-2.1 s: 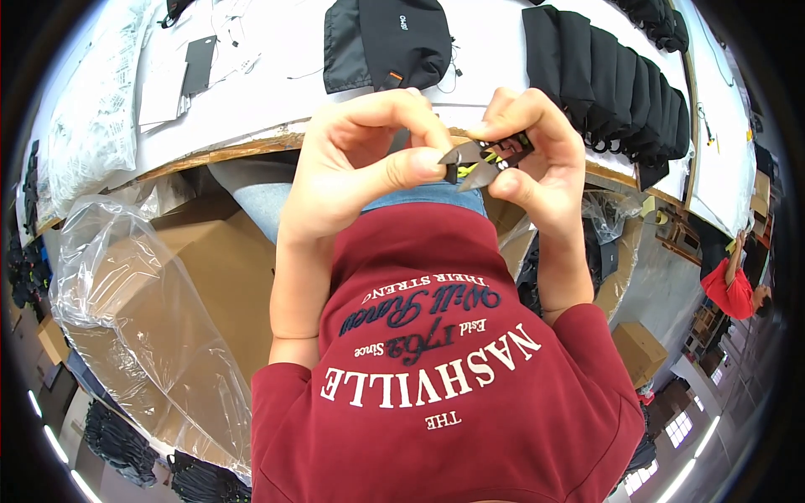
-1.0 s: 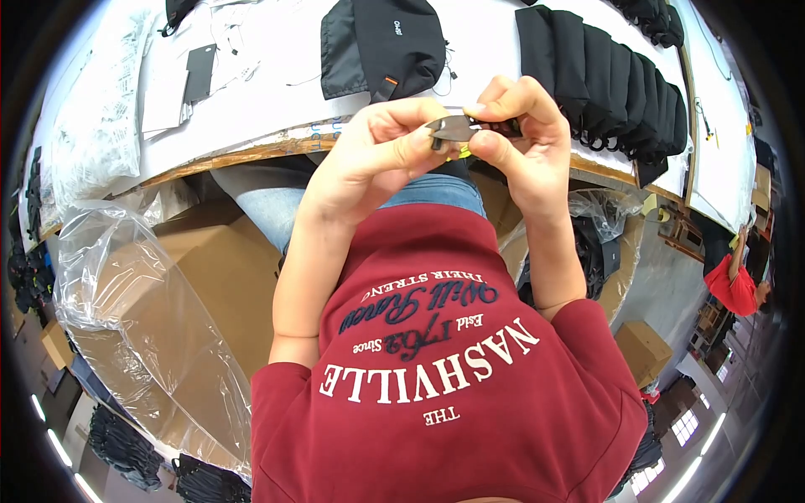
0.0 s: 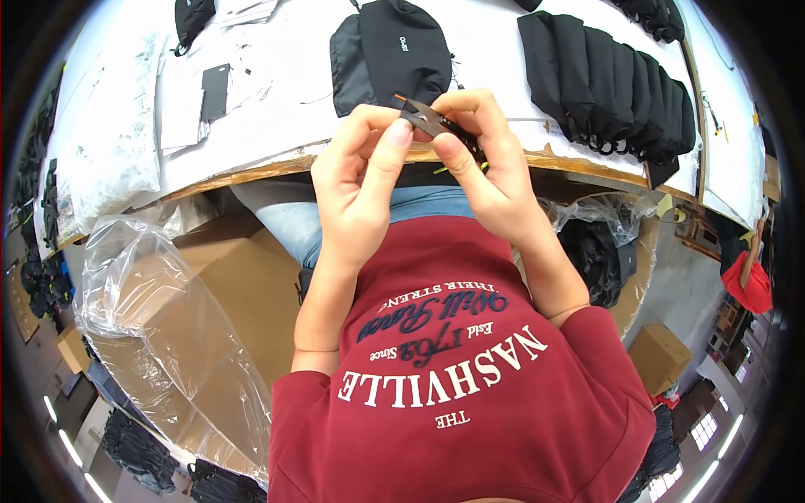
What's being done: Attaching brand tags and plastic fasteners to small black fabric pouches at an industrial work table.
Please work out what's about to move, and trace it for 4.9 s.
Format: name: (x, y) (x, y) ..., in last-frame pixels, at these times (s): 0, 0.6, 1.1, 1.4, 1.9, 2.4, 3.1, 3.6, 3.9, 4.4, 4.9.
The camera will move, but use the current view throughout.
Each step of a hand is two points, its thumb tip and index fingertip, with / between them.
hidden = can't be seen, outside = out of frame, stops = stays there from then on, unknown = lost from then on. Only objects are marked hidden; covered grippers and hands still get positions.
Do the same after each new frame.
black thread snips with yellow cord: (440, 126) (443, 133) (440, 135) (430, 132) (468, 123) (492, 71) stops
black and white hang tag set: (412, 195) (400, 197) (399, 197) (398, 196) (393, 203) (391, 188) (415, 186) (403, 197) (384, 188) (385, 217) (361, 239)
black string tag fastener: hidden hidden hidden (414, 127) (414, 133) (413, 119) (475, 95) (475, 107) (449, 125) (404, 160) (391, 156)
left hand: (401, 127)/(414, 126) (392, 124)/(411, 128) (389, 131)/(418, 137) (398, 132)/(406, 135) (400, 143)/(399, 138) (400, 119)/(403, 119) (426, 139)/(425, 147) (424, 155)/(411, 159) (388, 158)/(389, 148) (397, 187)/(390, 172) (364, 193)/(360, 149)
right hand: (429, 140)/(436, 115) (423, 147)/(433, 122) (421, 153)/(429, 129) (448, 144)/(433, 145) (441, 156)/(441, 112) (479, 76)/(498, 44) (560, 44)/(538, 57) (588, 49)/(564, 56) (547, 69)/(534, 65) (409, 173)/(398, 150) (399, 158)/(406, 160)

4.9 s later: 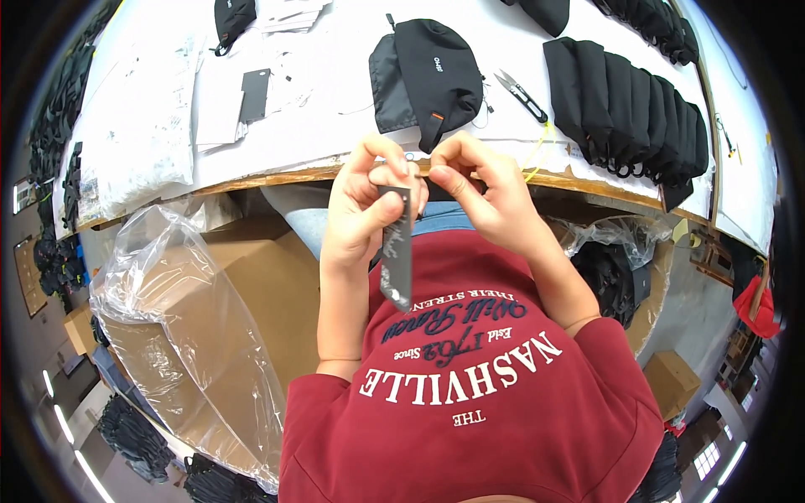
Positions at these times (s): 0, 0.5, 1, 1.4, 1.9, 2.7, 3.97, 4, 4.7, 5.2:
black and white hang tag set: (396, 246) (367, 264) (368, 250) (380, 231) (381, 234) (379, 218) (372, 223) (367, 224) (367, 278) (314, 256)
black string tag fastener: (421, 174) (332, 69) outside hidden hidden hidden hidden hidden hidden hidden
left hand: (403, 205)/(400, 165) (365, 223)/(368, 219) (360, 213)/(364, 212) (372, 197)/(377, 195) (372, 199)/(377, 196) (368, 186)/(377, 182) (362, 186)/(365, 186) (357, 190)/(359, 189) (383, 274)/(363, 244) (318, 235)/(309, 231)
right hand: (434, 176)/(439, 179) (260, 98)/(276, 84) (194, 65)/(213, 50) unknown

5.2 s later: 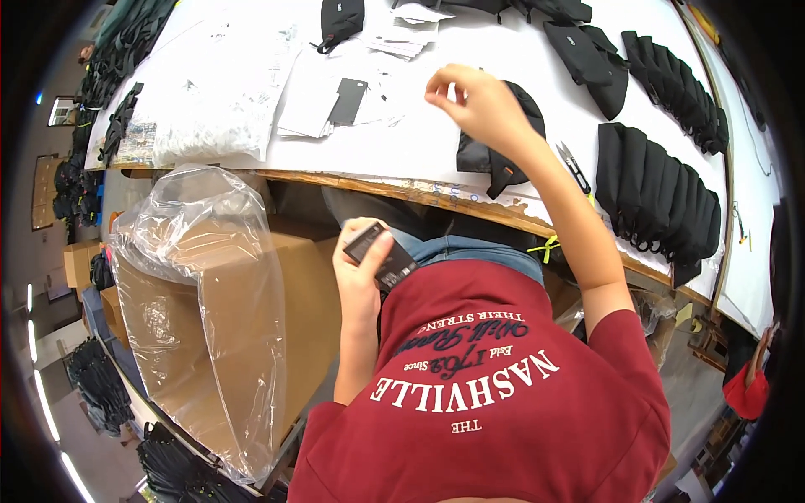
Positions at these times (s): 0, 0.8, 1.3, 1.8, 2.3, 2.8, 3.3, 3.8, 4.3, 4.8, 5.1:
black and white hang tag set: (381, 255) (385, 223) (390, 213) (432, 241) (486, 206) (528, 231) (533, 229) (508, 210) (519, 215) (525, 218) (524, 224)
black string tag fastener: (438, 147) (440, 153) (407, 185) (456, 191) (492, 196) (519, 201) (523, 197) (528, 193) (523, 196) (516, 199) hidden
left hand: (391, 237)/(382, 231) (394, 203)/(383, 198) (405, 201)/(396, 193) (423, 213)/(429, 210) (475, 192)/(474, 198) (497, 196)/(485, 194) (517, 196)/(519, 191) (483, 178)/(481, 173) (504, 202)/(501, 201) (506, 203)/(501, 206) (507, 211)/(501, 208)
right hand: (431, 104)/(436, 100) (430, 127)/(432, 127) (417, 198)/(420, 189) (446, 217)/(450, 211) (503, 224)/(503, 228) (530, 209)/(532, 211) (528, 202)/(528, 202) (555, 195)/(560, 189) (535, 200)/(534, 188) (522, 195)/(523, 200) (520, 203)/(523, 204)

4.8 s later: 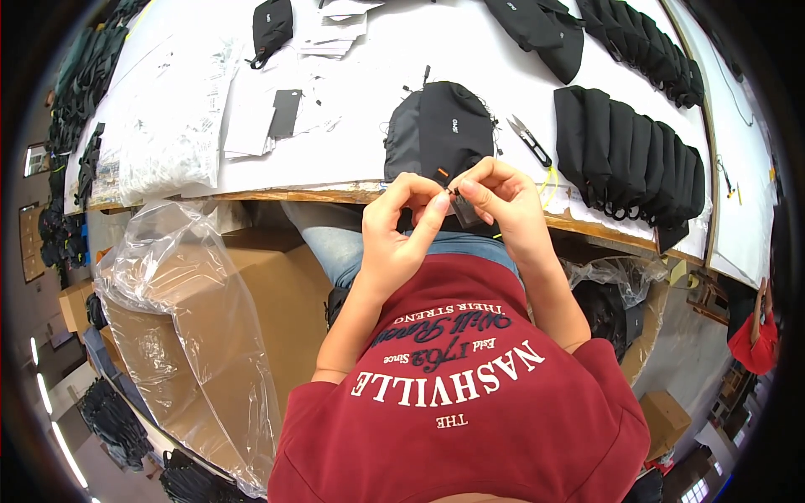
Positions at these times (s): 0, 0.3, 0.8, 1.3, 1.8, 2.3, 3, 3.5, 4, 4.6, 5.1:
black zippered fabric pouch: (440, 132) (439, 133) (443, 148) (490, 186) (451, 221) (441, 229) (442, 232) (426, 246) (388, 238) (385, 243) (414, 226)
black and white hang tag set: (468, 211) (469, 218) (481, 222) (485, 242) hidden hidden hidden hidden (482, 243) (531, 182) (537, 116)
left hand: (444, 199)/(439, 202) (448, 206)/(442, 204) (485, 255)/(479, 248) (462, 236)/(475, 199) (419, 248)/(442, 232) (408, 245)/(429, 226) (409, 248)/(426, 235) (419, 276)/(455, 254) (376, 264)/(379, 248) (361, 264)/(361, 257) (396, 246)/(390, 235)
right hand: (462, 187)/(464, 192) (461, 195)/(465, 196) (435, 159)/(456, 143) (510, 182)/(510, 171) (479, 207)/(477, 199) (468, 211)/(465, 200) unknown

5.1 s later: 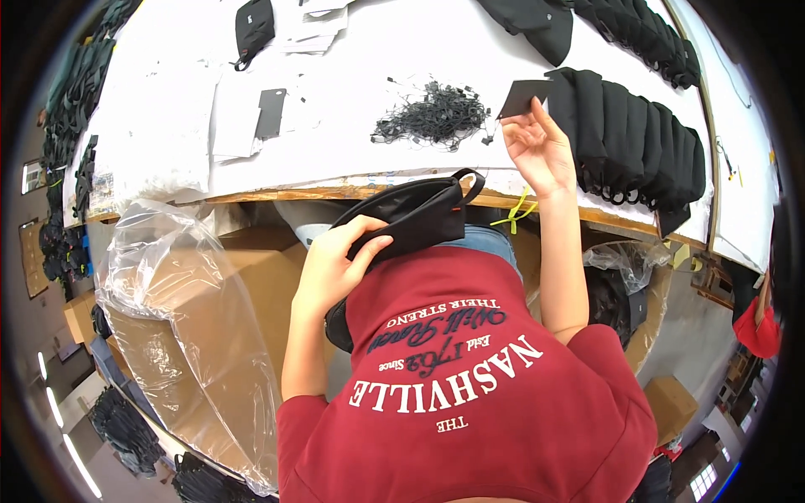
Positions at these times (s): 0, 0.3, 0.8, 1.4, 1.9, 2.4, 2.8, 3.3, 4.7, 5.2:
black zippered fabric pouch: (402, 219) (412, 213) (417, 218) (429, 210) (425, 218) (416, 221) (409, 219) (383, 182) (356, 190) (339, 190)
black and white hang tag set: (525, 99) (506, 133) (497, 126) (444, 181) hidden hidden hidden hidden hidden hidden
small white silica gel packet: hidden hidden hidden hidden hidden (312, 117) (347, 129) (390, 166) hidden hidden
left hand: (386, 240)/(379, 229) (400, 235)/(394, 223) (404, 237)/(400, 225) (412, 220)/(411, 209) (423, 224)/(419, 212) (315, 115)/(305, 103) (347, 129)/(340, 121) (346, 190)/(317, 168) (330, 187)/(322, 162) (297, 185)/(310, 165)
right hand: (538, 101)/(531, 108) (512, 120)/(485, 119) (516, 111)/(507, 121) (450, 169)/(462, 172) (441, 217)/(443, 204) (447, 231)/(443, 214) (441, 230)/(437, 219) (430, 204)/(424, 190) (444, 212)/(431, 198) (454, 215)/(451, 204)

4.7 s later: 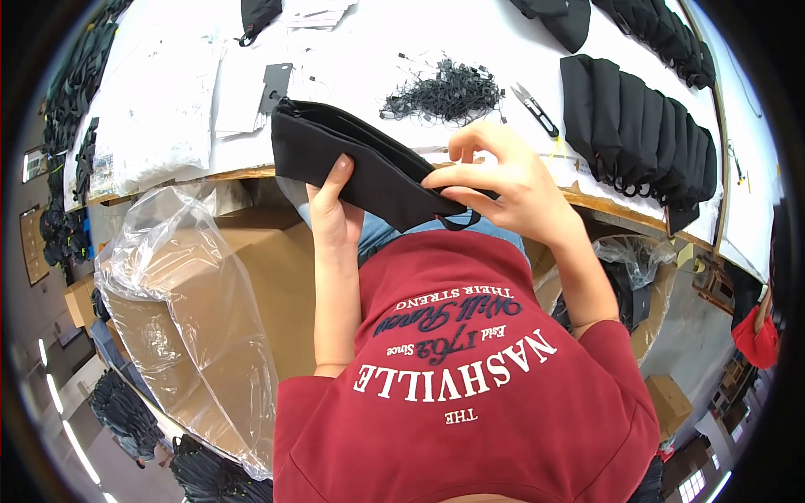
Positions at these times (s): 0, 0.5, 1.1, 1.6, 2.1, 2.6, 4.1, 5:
black zippered fabric pouch: (365, 166) (347, 166) (355, 165) (402, 179) (408, 188) (405, 201) (353, 164) (391, 172)
left hand: (338, 163)/(330, 137) (302, 160)/(317, 140) (335, 163)/(313, 138) (385, 158)/(377, 129) (398, 154)/(403, 136) (394, 158)/(405, 140) (318, 123)/(344, 117) (327, 171)/(310, 154)
right hand: (456, 192)/(444, 178) (467, 196)/(465, 185) (471, 178)/(463, 173) (446, 112)/(429, 71) (433, 115)/(436, 102) (443, 144)/(444, 136) (414, 222)/(417, 208) (461, 157)/(448, 122)

